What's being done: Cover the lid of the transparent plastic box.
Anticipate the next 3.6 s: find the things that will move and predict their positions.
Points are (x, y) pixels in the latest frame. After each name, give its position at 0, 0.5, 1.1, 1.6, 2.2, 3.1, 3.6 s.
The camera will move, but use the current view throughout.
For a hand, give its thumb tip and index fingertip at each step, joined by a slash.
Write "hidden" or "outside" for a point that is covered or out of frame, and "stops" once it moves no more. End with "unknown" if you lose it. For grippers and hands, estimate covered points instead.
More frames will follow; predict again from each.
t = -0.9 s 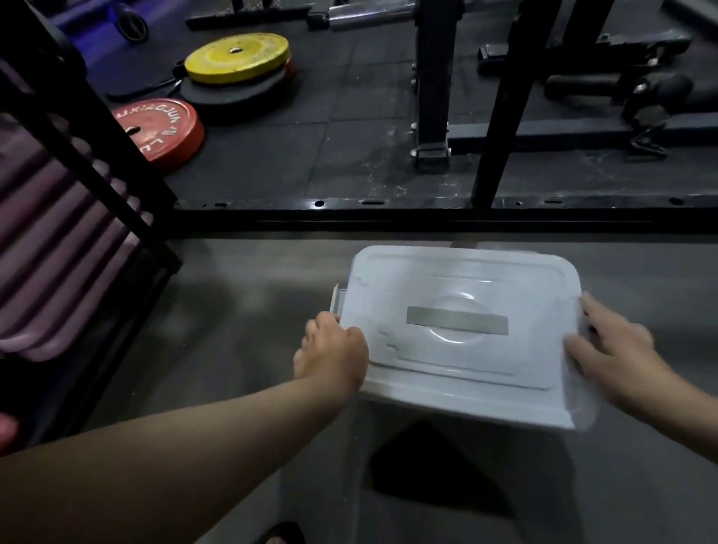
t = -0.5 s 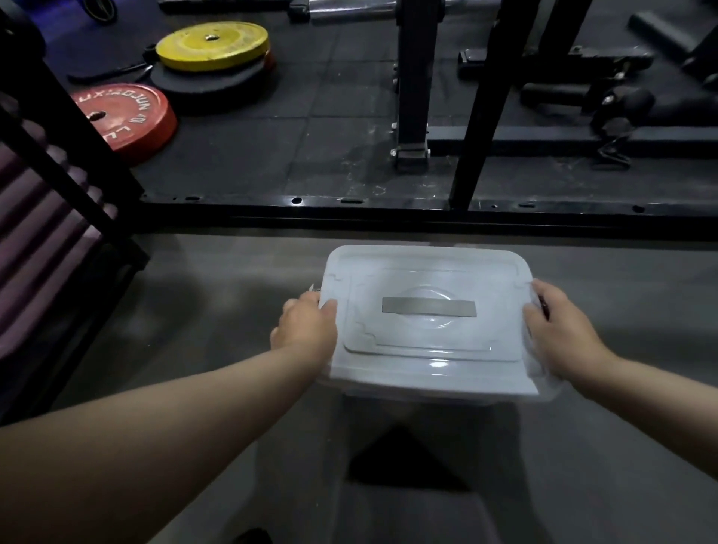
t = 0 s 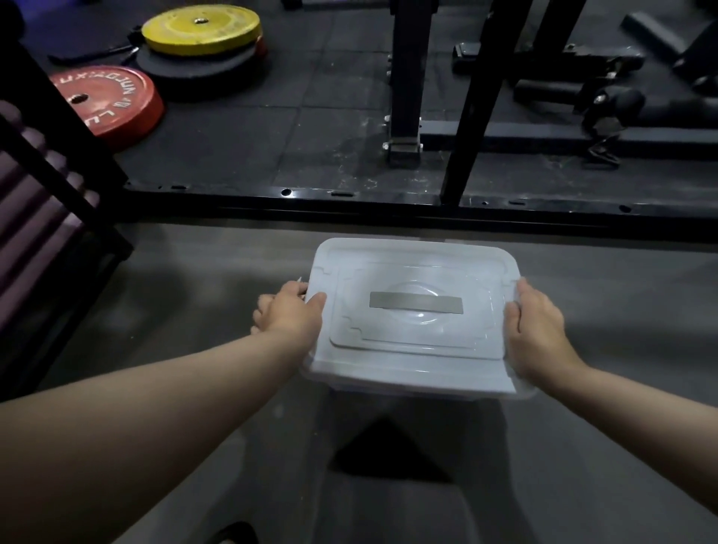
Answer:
left hand: (319, 291)/(306, 285) (318, 290)/(304, 294) (324, 294)/(310, 287) (354, 295)/(304, 277) (375, 299)/(306, 281) (374, 295)/(302, 268) (364, 298)/(300, 273)
right hand: (512, 302)/(514, 287) (505, 301)/(516, 299) (505, 302)/(516, 297) (500, 303)/(525, 295) (506, 302)/(527, 303) (502, 294)/(526, 288) (492, 297)/(531, 287)

